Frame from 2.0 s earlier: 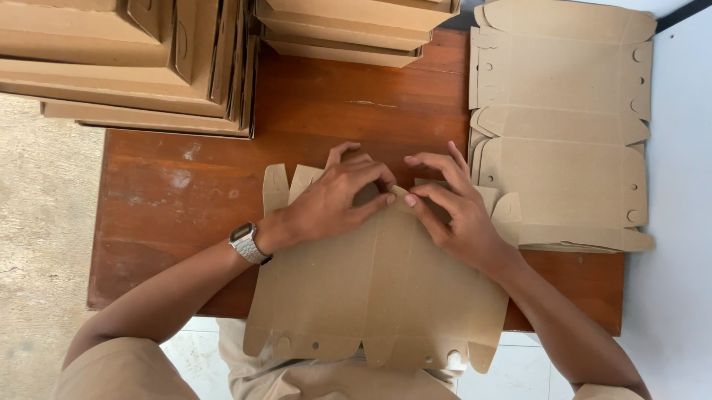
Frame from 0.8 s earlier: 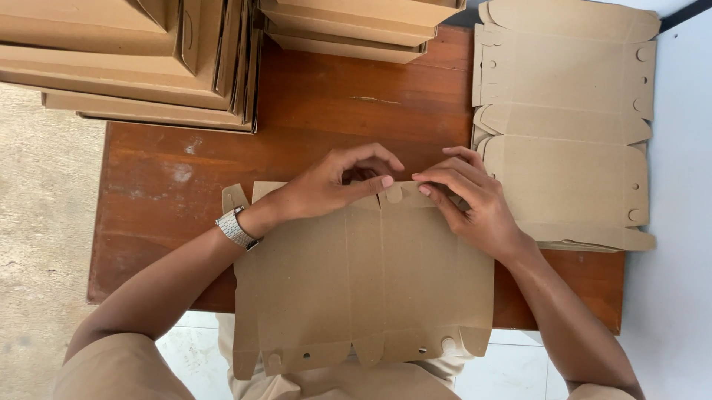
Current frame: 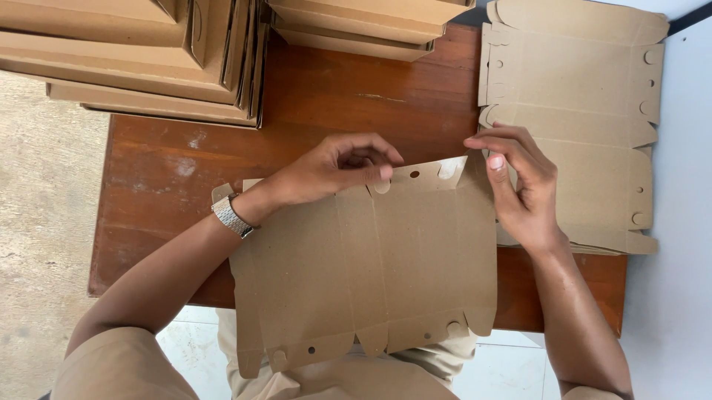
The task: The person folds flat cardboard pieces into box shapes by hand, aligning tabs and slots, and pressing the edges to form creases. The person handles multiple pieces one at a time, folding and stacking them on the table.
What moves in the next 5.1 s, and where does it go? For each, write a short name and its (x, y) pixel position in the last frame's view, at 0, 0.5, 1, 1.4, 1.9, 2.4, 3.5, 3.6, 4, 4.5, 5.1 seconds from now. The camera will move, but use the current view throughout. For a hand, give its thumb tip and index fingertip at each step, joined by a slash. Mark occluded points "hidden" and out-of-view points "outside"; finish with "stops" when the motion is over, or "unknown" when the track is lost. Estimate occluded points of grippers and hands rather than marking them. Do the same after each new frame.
brown die-cut cardboard box blank: (366, 267) (359, 265) (339, 282) (339, 278) (338, 278) (335, 293) (339, 280) (339, 278) (364, 261) (380, 288) (394, 288)
left hand: (391, 173)/(403, 162) (384, 179)/(394, 166) (395, 186)/(416, 168) (390, 178)/(410, 164) (401, 192)/(410, 173) (409, 204)/(418, 202) (389, 214)/(397, 202) (391, 217)/(405, 203) (349, 210)/(353, 207) (350, 257)/(379, 252) (373, 230)/(391, 224)
right hand: (499, 149)/(469, 142) (454, 169)/(462, 126) (422, 189)/(421, 158) (456, 162)/(437, 160) (445, 176)/(440, 190) (440, 189)/(431, 209) (444, 174)/(435, 162) (446, 174)/(434, 176) (482, 148)/(466, 143) (435, 200)/(420, 170) (490, 196)/(485, 198)

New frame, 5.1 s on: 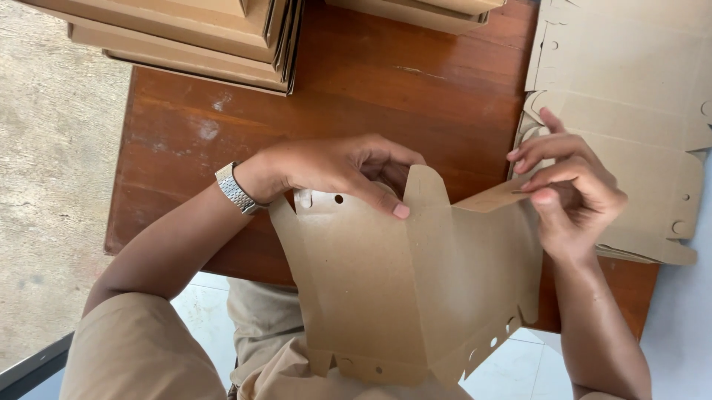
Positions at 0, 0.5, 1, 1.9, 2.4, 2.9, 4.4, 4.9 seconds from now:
brown die-cut cardboard box blank: (423, 278) (433, 285) (436, 297) (503, 207) (494, 232) (586, 185) (405, 280) (427, 239)
left hand: (409, 216)/(426, 211) (404, 233)/(420, 233) (418, 238)/(430, 224) (427, 145)/(437, 158) (434, 191)/(447, 203) (440, 194)/(458, 179) (444, 210)/(466, 191) (407, 161)/(428, 193)
right hand: (540, 190)/(529, 191) (499, 202)/(515, 160) (465, 235)/(462, 192) (531, 176)/(563, 136) (504, 207)/(532, 161) outside (481, 178)/(474, 182) (557, 140)/(552, 147)

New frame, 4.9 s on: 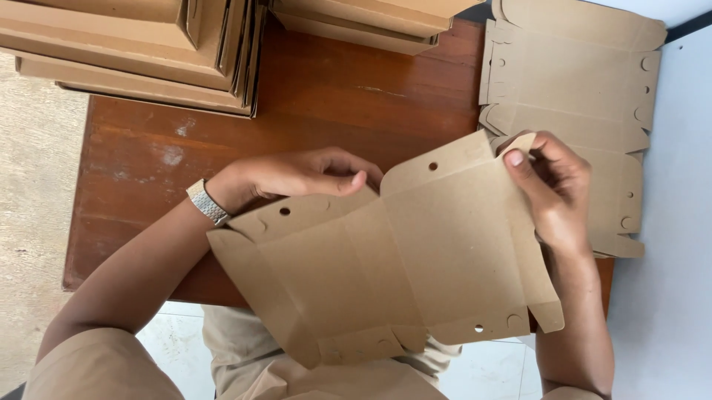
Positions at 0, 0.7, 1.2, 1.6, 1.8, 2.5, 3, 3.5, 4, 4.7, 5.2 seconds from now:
brown die-cut cardboard box blank: (395, 253) (418, 260) (441, 244) (443, 277) (429, 270) (428, 213) (380, 293) (330, 262) (310, 254) (304, 235) (311, 233)
left hand: (366, 179)/(393, 208) (369, 231)/(408, 218) (327, 191)/(371, 168) (343, 213)/(387, 203) (353, 204)/(385, 201) (305, 133)/(369, 165) (346, 206)/(297, 181) (379, 219)/(368, 163) (398, 266)/(394, 171) (389, 252)/(402, 180) (387, 254)/(401, 180)
right hand: (510, 151)/(506, 158) (499, 160)/(503, 134) (567, 135)/(569, 109) (530, 148)/(527, 119) (544, 151)/(593, 108) (536, 178)/(576, 158) (553, 206)/(547, 145) (440, 205)/(456, 193) (406, 255)/(397, 242) (421, 200)/(420, 202) (421, 172)/(422, 174)

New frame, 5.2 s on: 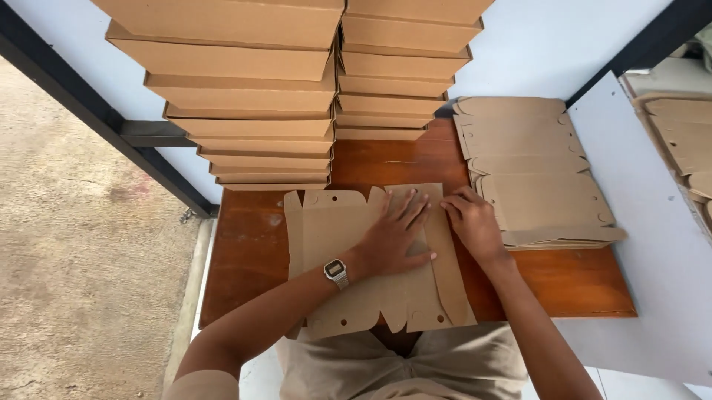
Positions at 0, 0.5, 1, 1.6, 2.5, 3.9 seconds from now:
brown die-cut cardboard box blank: (376, 261) (371, 261) (373, 254) (373, 256) (373, 257) (401, 256)
left hand: (437, 258)/(432, 206) (434, 258)/(430, 208) (436, 257)/(432, 205) (439, 256)/(433, 206) (440, 256)/(433, 206) (432, 280)/(412, 230)
right hand: (443, 202)/(444, 203) (451, 242)/(446, 239) (460, 276)/(455, 272) (460, 259)/(456, 255) (448, 221)/(449, 217) (459, 272)/(485, 248)

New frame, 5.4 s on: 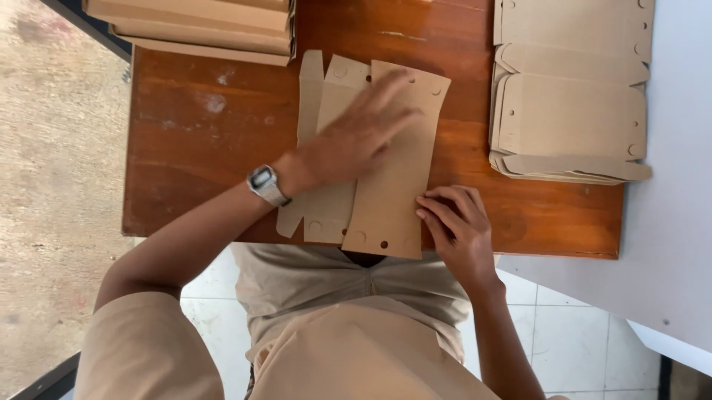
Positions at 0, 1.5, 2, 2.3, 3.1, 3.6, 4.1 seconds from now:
left hand: (383, 131)/(419, 121) (418, 118)/(414, 84) (418, 126)/(423, 88) (422, 125)/(427, 85) (421, 131)/(424, 84) stops
right hand: (421, 209)/(418, 201) (430, 90)/(428, 89) (432, 80)/(435, 82) (435, 95)/(440, 96) (431, 145)/(442, 149) (428, 174)/(445, 179) (427, 190)/(440, 194)

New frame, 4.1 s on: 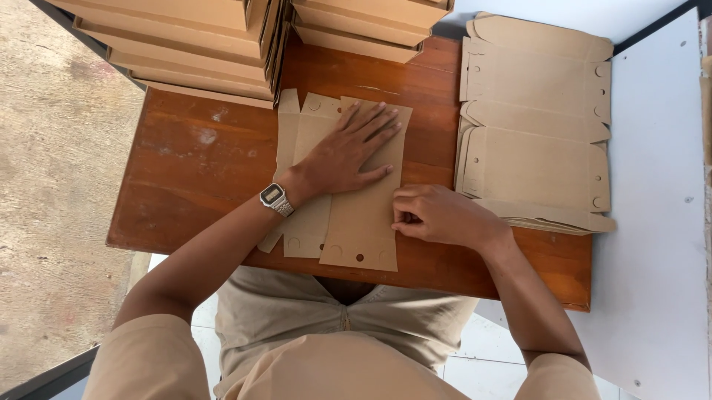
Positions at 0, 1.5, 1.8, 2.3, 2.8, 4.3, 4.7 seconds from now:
brown die-cut cardboard box blank: (340, 182) (339, 182) (341, 184) (341, 186) (343, 181) (358, 174) (355, 178)
left hand: (394, 171)/(401, 130) (392, 170)/(396, 130) (357, 125)/(336, 137) (360, 125)/(340, 142) (349, 103)/(334, 134) (346, 116)/(333, 101) (342, 126)/(348, 69)
right hand: (396, 223)/(409, 228) (405, 135)/(404, 137) (405, 140)/(405, 138) (390, 193)/(389, 139) (413, 167)/(441, 178) (381, 196)/(387, 157) (391, 191)/(394, 159)

